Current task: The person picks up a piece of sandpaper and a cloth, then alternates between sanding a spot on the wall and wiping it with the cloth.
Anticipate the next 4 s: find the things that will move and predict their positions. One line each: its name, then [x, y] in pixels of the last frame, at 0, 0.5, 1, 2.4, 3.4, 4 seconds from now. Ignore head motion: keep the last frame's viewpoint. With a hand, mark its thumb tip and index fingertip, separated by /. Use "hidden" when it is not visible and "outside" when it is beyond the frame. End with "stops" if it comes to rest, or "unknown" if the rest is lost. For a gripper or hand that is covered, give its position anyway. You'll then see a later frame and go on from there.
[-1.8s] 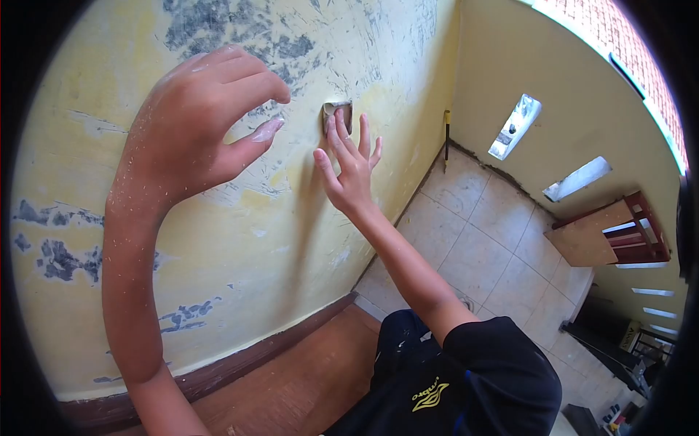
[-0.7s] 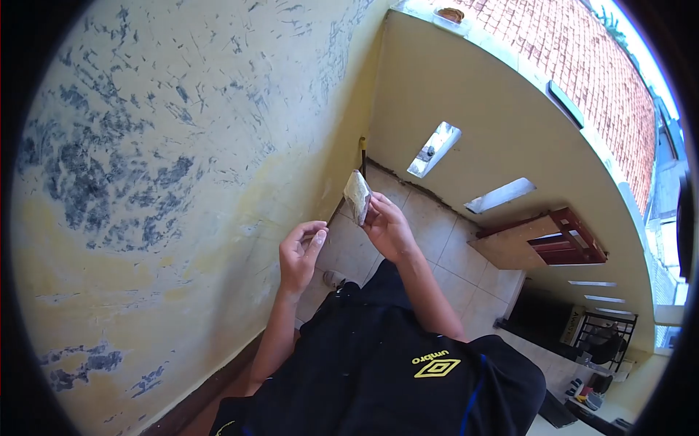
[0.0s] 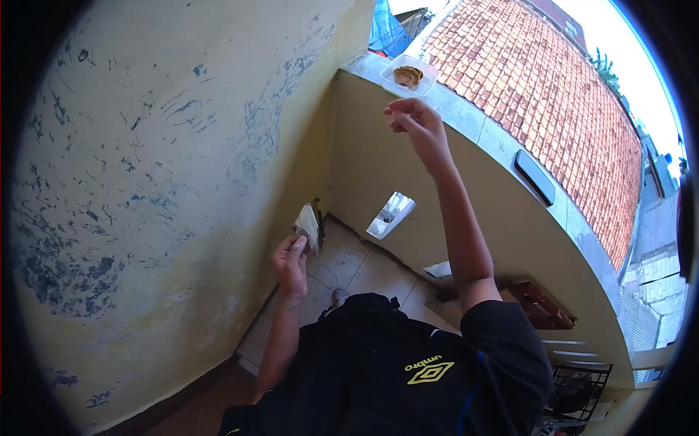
folded gray sandpaper: [308, 228] [294, 223] [309, 213] [241, 250] [196, 332] [182, 348]
crumpled orange-brown cloth: [407, 76] [404, 69] [401, 62] [244, 209] [186, 326] [177, 332]
left hand: [298, 237]/[304, 235] [289, 236]/[292, 230] [304, 222]/[308, 222] [239, 260]/[238, 254] [186, 336]/[193, 327] [176, 354]/[181, 347]
right hand: [396, 113]/[390, 105] [398, 85]/[396, 75] [397, 73]/[403, 68] [231, 205]/[240, 207] [180, 312]/[182, 306] [164, 311]/[170, 307]

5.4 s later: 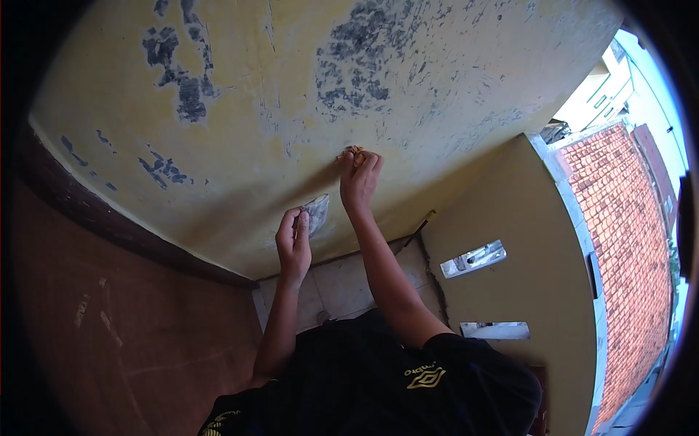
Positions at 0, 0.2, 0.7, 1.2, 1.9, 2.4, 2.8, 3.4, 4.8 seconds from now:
folded gray sandpaper: [315, 214] [317, 217] [302, 208] [271, 217] [255, 217] [247, 219] [239, 224] [297, 243] [492, 210]
crumpled orange-brown cloth: [354, 154] [374, 162] [341, 152] [305, 147] [339, 129] [269, 149] [363, 130] [414, 286] [573, 164]
left hand: [303, 214]/[310, 212] [304, 216]/[310, 214] [293, 212]/[298, 206] [266, 228]/[268, 222] [251, 228]/[253, 223] [244, 232]/[245, 224] [236, 237]/[238, 229] [288, 249]/[292, 245] [489, 211]/[487, 203]
right hand: [345, 154]/[360, 154] [364, 157]/[373, 162] [335, 158]/[342, 151] [307, 153]/[312, 147] [324, 138]/[335, 132] [266, 164]/[263, 158] [347, 128]/[357, 126] [419, 278]/[420, 282] [570, 166]/[576, 162]

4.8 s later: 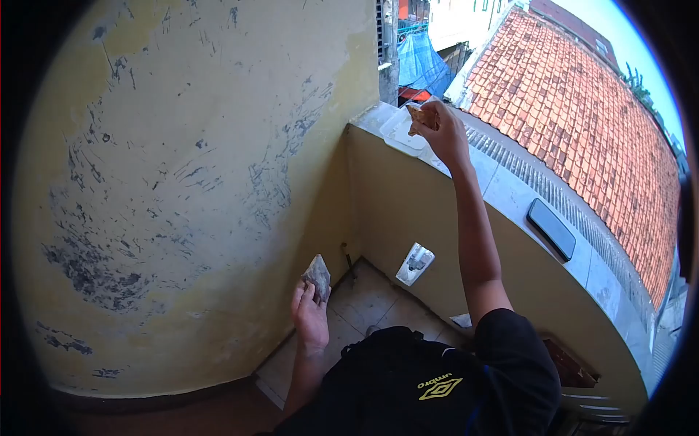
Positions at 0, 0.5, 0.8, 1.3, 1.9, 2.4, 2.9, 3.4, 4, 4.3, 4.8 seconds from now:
folded gray sandpaper: [317, 278] [287, 290] [269, 308] [219, 352] [184, 378] [158, 341] [151, 315] [148, 311] [161, 301] [147, 311] [143, 312]
crumpled orange-brown cloth: [422, 117] [407, 135] [407, 135] [407, 135] [407, 135] hidden hidden hidden hidden hidden hidden
left hand: [308, 286]/[310, 271] [270, 295]/[277, 282] [256, 312]/[260, 302] [221, 370]/[212, 352] [184, 385]/[180, 376] [170, 343]/[158, 341] [171, 298]/[151, 310] [178, 294]/[147, 307] [190, 296]/[153, 304] [180, 298]/[145, 302] [173, 291]/[145, 305]
right hand: [417, 125]/[424, 110] [320, 241]/[317, 236] [278, 303]/[269, 300] [227, 345]/[221, 343] [192, 378]/[186, 363] [125, 318]/[120, 326] [134, 317]/[127, 331] stops

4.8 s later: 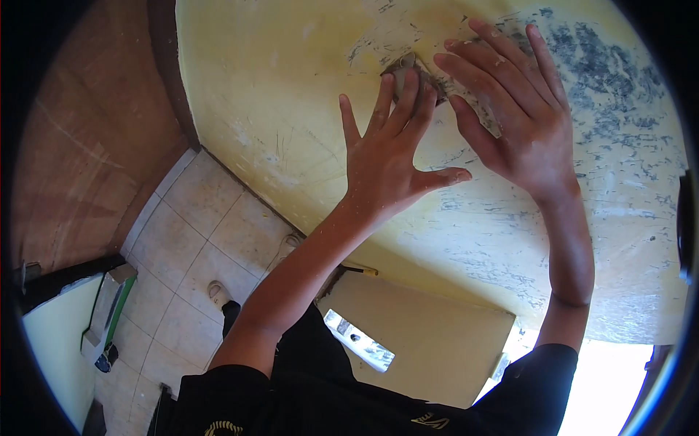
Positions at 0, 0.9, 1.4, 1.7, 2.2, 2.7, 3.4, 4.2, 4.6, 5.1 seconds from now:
folded gray sandpaper: [413, 82] [414, 117] [411, 71] [408, 39] [411, 98] [404, 40] [399, 20] [392, 0] outside outside
left hand: [462, 185]/[432, 96] [468, 203]/[426, 126] unknown
right hand: [467, 91]/[442, 58] [498, 88]/[484, 19] [506, 91]/[465, 18] [501, 93]/[478, 13] [505, 72]/[478, 18] [494, 74]/[465, 23] [500, 74]/[485, 13] [514, 74]/[513, 4] [498, 77]/[482, 18] [499, 78]/[479, 29]

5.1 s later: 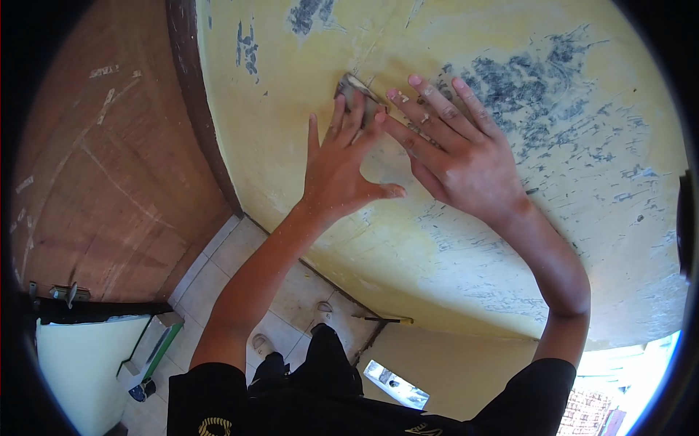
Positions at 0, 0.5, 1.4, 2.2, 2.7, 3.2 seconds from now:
folded gray sandpaper: [359, 97] [378, 123] [382, 131] [342, 65] [383, 129] [360, 83]
left hand: [407, 196]/[386, 110] [410, 218]/[398, 144] [379, 201]/[384, 127] [379, 129]/[367, 79] [384, 199]/[387, 139] [388, 165]/[379, 95]
right hand: [421, 142]/[393, 114] [427, 146]/[405, 111] [424, 216]/[464, 199] [438, 201]/[486, 217] [439, 193]/[488, 206] [436, 195]/[483, 205]

